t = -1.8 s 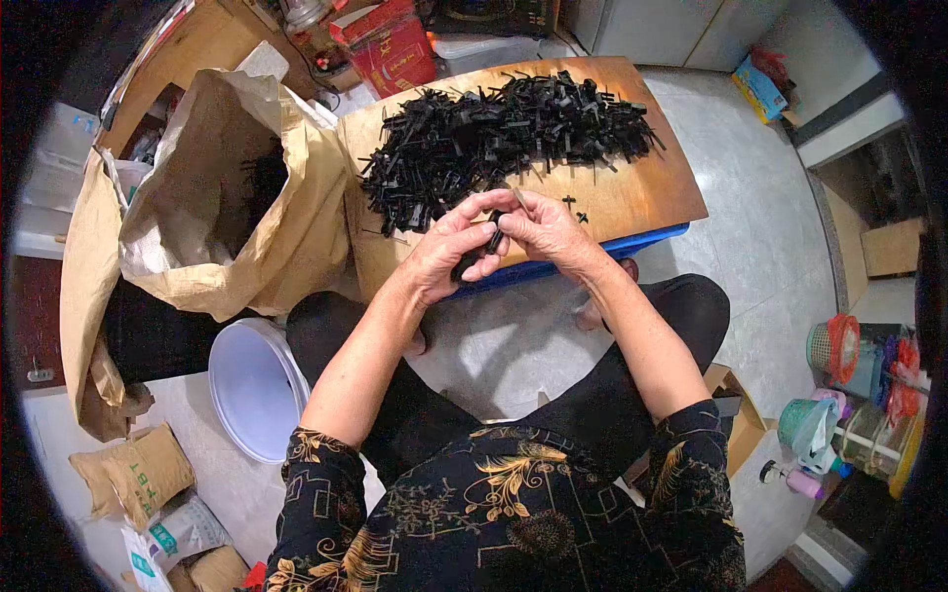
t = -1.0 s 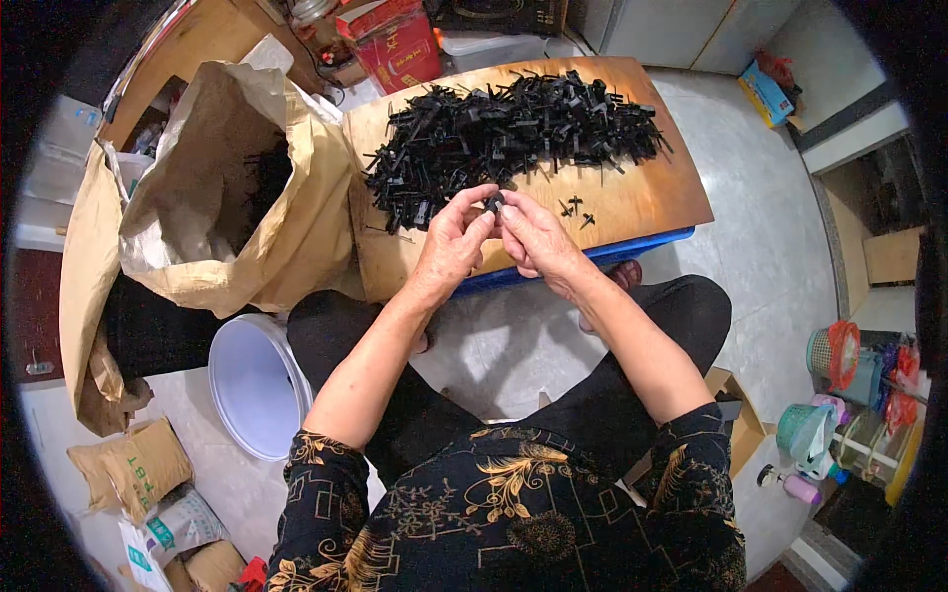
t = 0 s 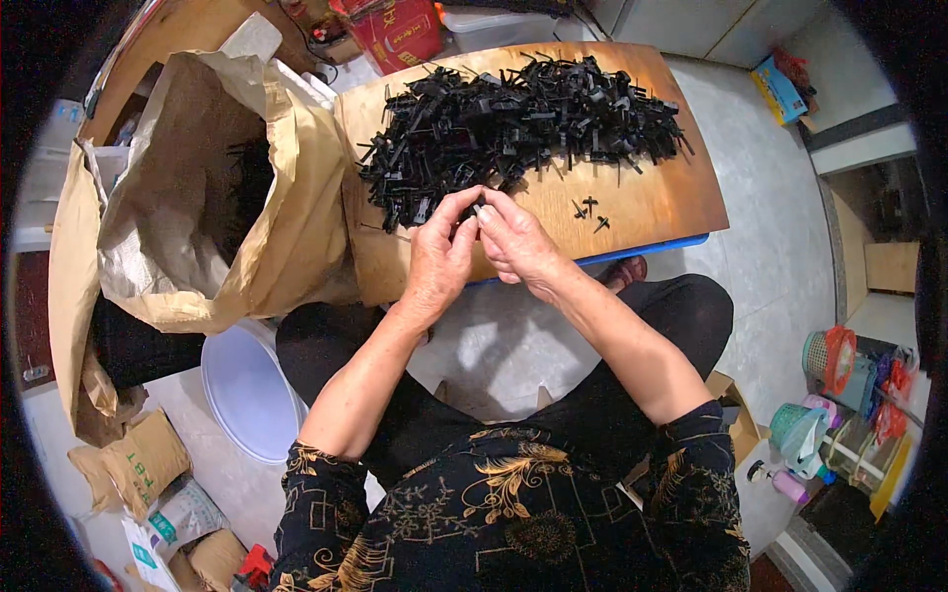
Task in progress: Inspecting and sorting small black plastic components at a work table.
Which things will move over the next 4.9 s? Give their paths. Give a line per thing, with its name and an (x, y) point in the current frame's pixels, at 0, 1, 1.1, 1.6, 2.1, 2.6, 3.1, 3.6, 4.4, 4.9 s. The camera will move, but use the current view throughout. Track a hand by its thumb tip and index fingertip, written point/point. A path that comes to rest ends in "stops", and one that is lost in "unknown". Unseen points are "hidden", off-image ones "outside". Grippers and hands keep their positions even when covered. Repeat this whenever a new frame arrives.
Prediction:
small metal trimming blade: (477, 210) (545, 164) (561, 164) (542, 177) (529, 201) (496, 204) (491, 207) (518, 190) (533, 195) (502, 207)
black plastic component: (470, 212) (256, 372) hidden hidden hidden hidden hidden hidden hidden hidden
black plastic component: hidden (524, 183) (541, 182) (533, 199) (519, 223) (482, 205) (481, 211) (486, 200) (513, 228) (496, 202)
left hand: (472, 218)/(477, 189) (260, 360)/(249, 342) (312, 334)/(303, 309) (531, 225)/(527, 181) (526, 247)/(526, 197) (498, 222)/(492, 195) (491, 223)/(483, 202) (468, 193)/(474, 163) (520, 241)/(532, 206) (498, 216)/(499, 184)
right hand: (483, 209)/(473, 194) (531, 168)/(532, 179) (549, 169)/(551, 183) (541, 189)/(533, 200) (523, 222)/(517, 231) (503, 214)/(498, 220) (496, 212)/(493, 221) (517, 200)/(507, 198) (516, 218)/(515, 217) (511, 209)/(495, 206)

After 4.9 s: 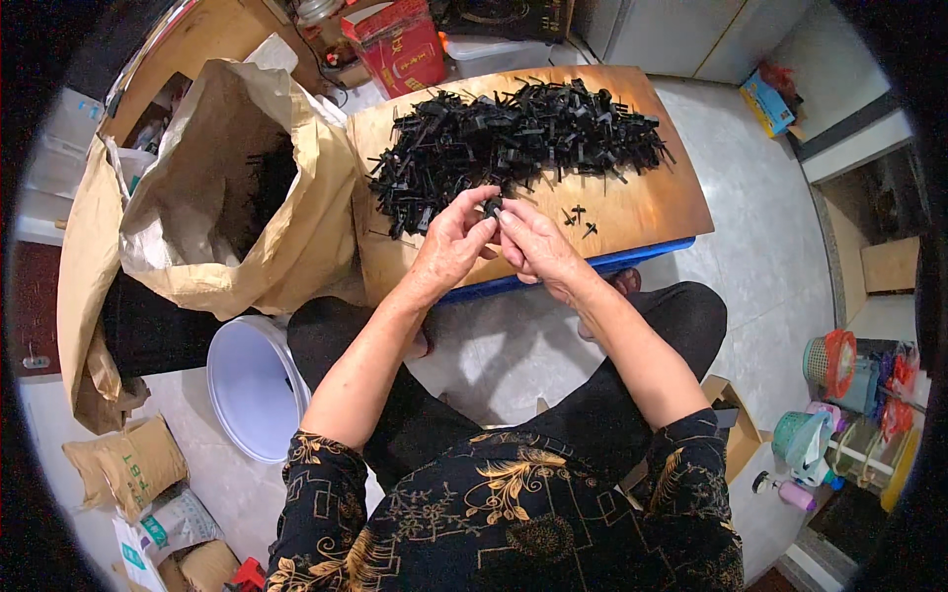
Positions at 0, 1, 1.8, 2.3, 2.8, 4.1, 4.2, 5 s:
small metal trimming blade: (498, 212) (482, 207) (511, 190) (526, 182) hidden hidden hidden (531, 191)
black plastic component: (492, 207) (475, 207) (429, 222) (461, 245) (469, 246) hidden hidden (456, 239)
left hand: (494, 219)/(495, 192) (481, 216)/(485, 184) (424, 191)/(426, 194) (472, 205)/(482, 208) (477, 192)/(505, 205) (500, 217)/(502, 190) (500, 218)/(503, 191) (476, 195)/(477, 172)
right hand: (505, 212)/(491, 212) (486, 208)/(477, 201) (498, 216)/(512, 204) (519, 191)/(514, 195) (523, 211)/(512, 195) (501, 204)/(493, 194) (500, 203)/(492, 195) (518, 204)/(515, 203)

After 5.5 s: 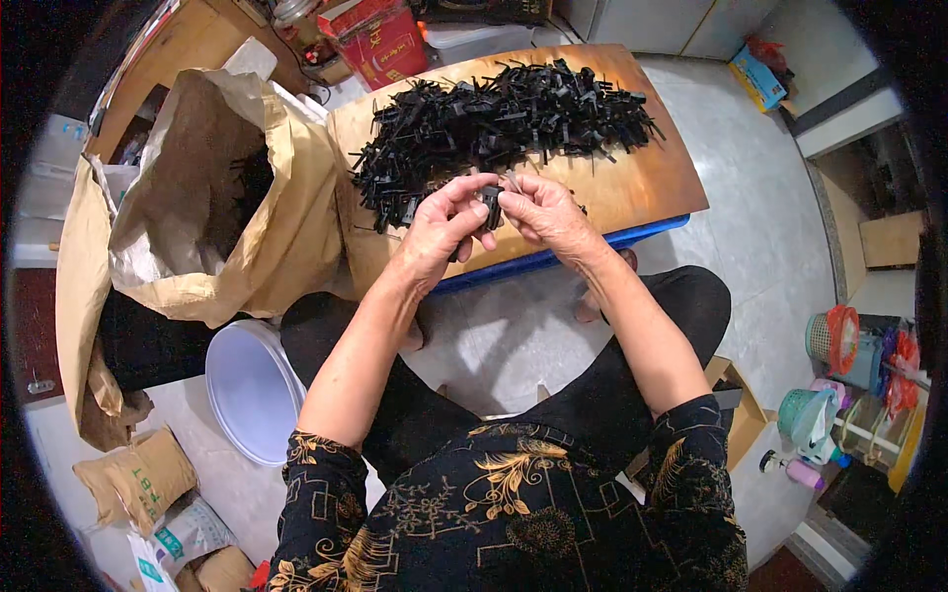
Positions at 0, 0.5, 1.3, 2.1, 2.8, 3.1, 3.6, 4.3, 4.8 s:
small metal trimming blade: (512, 184) (485, 194) (462, 195) hidden hidden hidden (489, 189) (480, 197) (480, 194)
black plastic component: (490, 204) (470, 197) (451, 197) (257, 394) hidden hidden hidden hidden hidden
left hand: (487, 208)/(493, 182) (485, 213)/(482, 186) (459, 208)/(451, 183) (261, 391)/(248, 376) (467, 183)/(474, 171) (484, 184)/(474, 163) (497, 206)/(483, 183) (484, 215)/(473, 193) (483, 208)/(471, 185)
right hand: (502, 196)/(499, 201) (493, 194)/(488, 214) (467, 198)/(466, 211) (479, 199)/(492, 198) (491, 205)/(490, 206) (498, 204)/(496, 201) (497, 191)/(490, 197) (484, 204)/(482, 207) (485, 197)/(482, 200)

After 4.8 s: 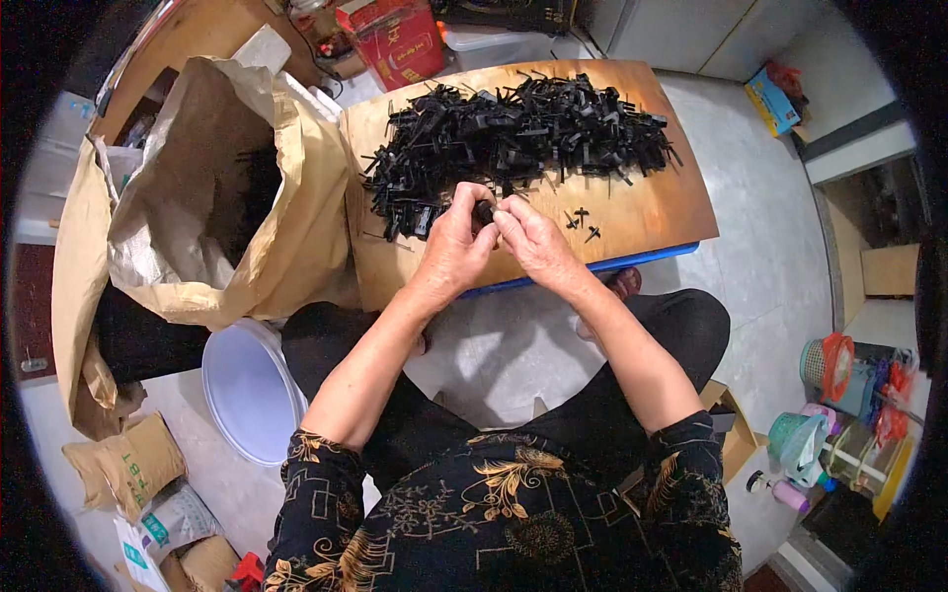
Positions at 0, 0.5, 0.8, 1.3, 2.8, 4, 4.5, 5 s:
small metal trimming blade: (495, 210) (541, 194) (532, 197) (517, 202) hidden hidden hidden (534, 218)
black plastic component: (483, 213) (496, 213) (508, 236) (503, 211) (435, 215) hidden (480, 266) (476, 274)
black plastic component: hidden hidden hidden hidden hidden (513, 193) (516, 239) (502, 211)
left hand: (497, 224)/(487, 200) (490, 210)/(500, 183) (507, 233)/(526, 208) (504, 230)/(511, 200) (424, 185)/(432, 188) (474, 194)/(477, 198) (509, 217)/(532, 236) (516, 230)/(507, 199)
right hand: (500, 215)/(497, 216) (523, 208)/(519, 204) (520, 220)/(507, 217) (524, 206)/(506, 210) (524, 203)/(535, 195) (526, 204)/(526, 188) (537, 243)/(527, 222) (539, 223)/(533, 218)

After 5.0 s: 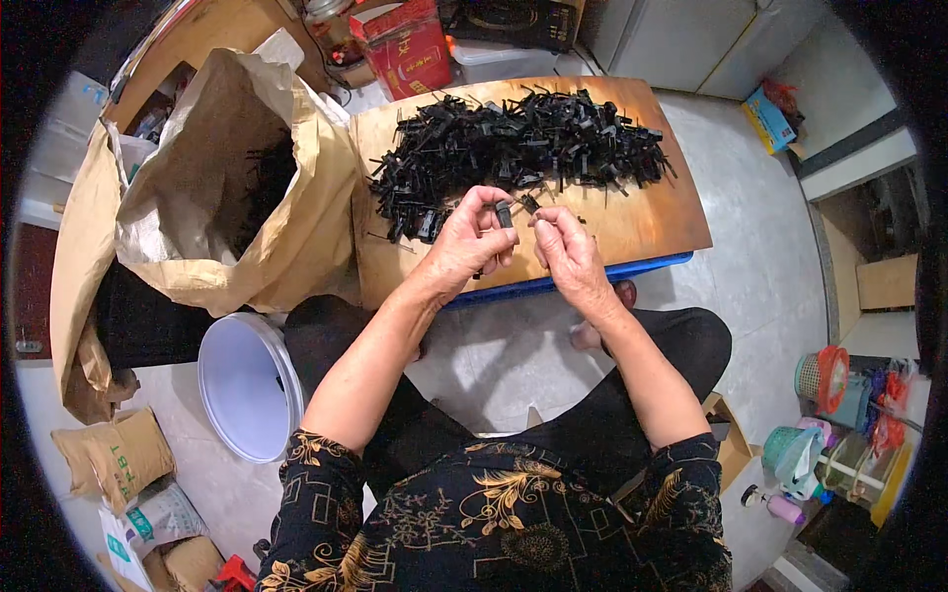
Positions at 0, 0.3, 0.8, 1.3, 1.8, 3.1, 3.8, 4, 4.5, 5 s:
small metal trimming blade: (533, 222) (520, 223) (527, 218) (535, 213) (543, 207) (511, 220) (485, 216) hidden hidden hidden
black plastic component: (504, 215) (504, 220) (506, 223) (498, 219) (500, 218) (507, 213) (477, 218) (383, 272) (232, 379) hidden
black plastic component: (530, 203) (530, 203) (530, 203) (530, 203) (530, 203) (530, 203) (530, 203) (530, 202) (525, 205) (497, 252)
left hand: (516, 232)/(509, 204) (517, 237)/(510, 210) (519, 242)/(511, 217) (506, 234)/(501, 207) (498, 208)/(509, 189) (504, 230)/(507, 205) (478, 222)/(483, 194) (391, 226)/(391, 190) (226, 381)/(217, 362) (488, 238)/(500, 223)
right hand: (538, 227)/(533, 223) (527, 226)/(519, 236) (518, 230)/(516, 241) (514, 224)/(508, 227) (531, 219)/(525, 216) (515, 221)/(502, 222) (491, 213)/(477, 212) (523, 208)/(536, 192) (529, 222)/(543, 209) (518, 252)/(511, 229)

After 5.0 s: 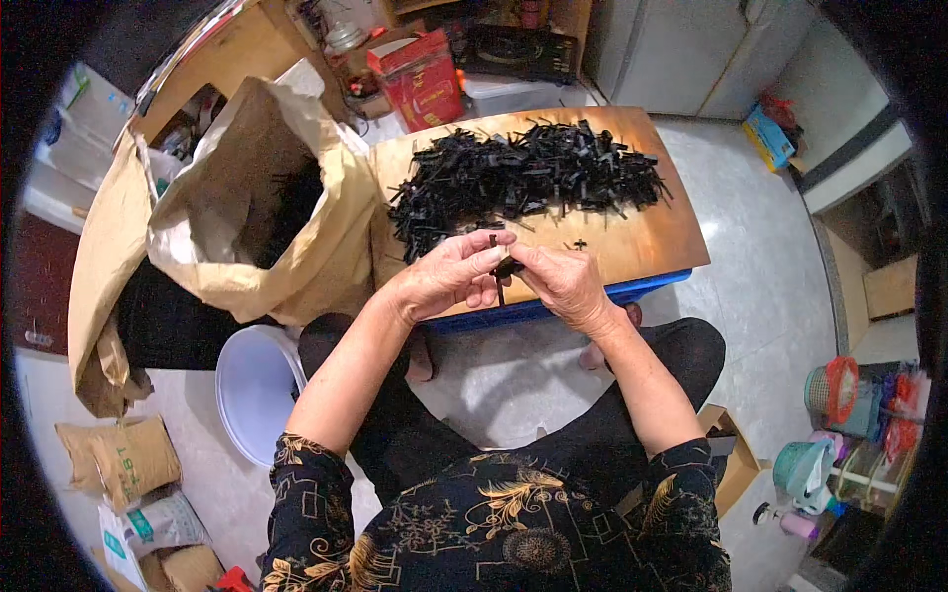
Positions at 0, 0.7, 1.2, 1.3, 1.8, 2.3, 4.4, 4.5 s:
small metal trimming blade: hidden (524, 246) (515, 248) (515, 246) (526, 237) (537, 227) (509, 237) (509, 236)
black plastic component: (505, 268) (511, 239) (504, 243) (504, 243) (498, 242) (497, 228) (505, 235) (504, 234)
left hand: (496, 254)/(508, 242) (521, 255)/(514, 230) (514, 261)/(506, 236) (511, 260)/(504, 234) (506, 256)/(498, 229) (497, 222)/(496, 203) (504, 248)/(510, 223) (503, 248)/(510, 222)
right hand: (525, 269)/(518, 247) (532, 247)/(528, 245) (521, 253)/(520, 261) (519, 253)/(519, 261) (513, 244)/(514, 258) (530, 235)/(522, 234) (515, 237)/(502, 230) (514, 237)/(501, 230)

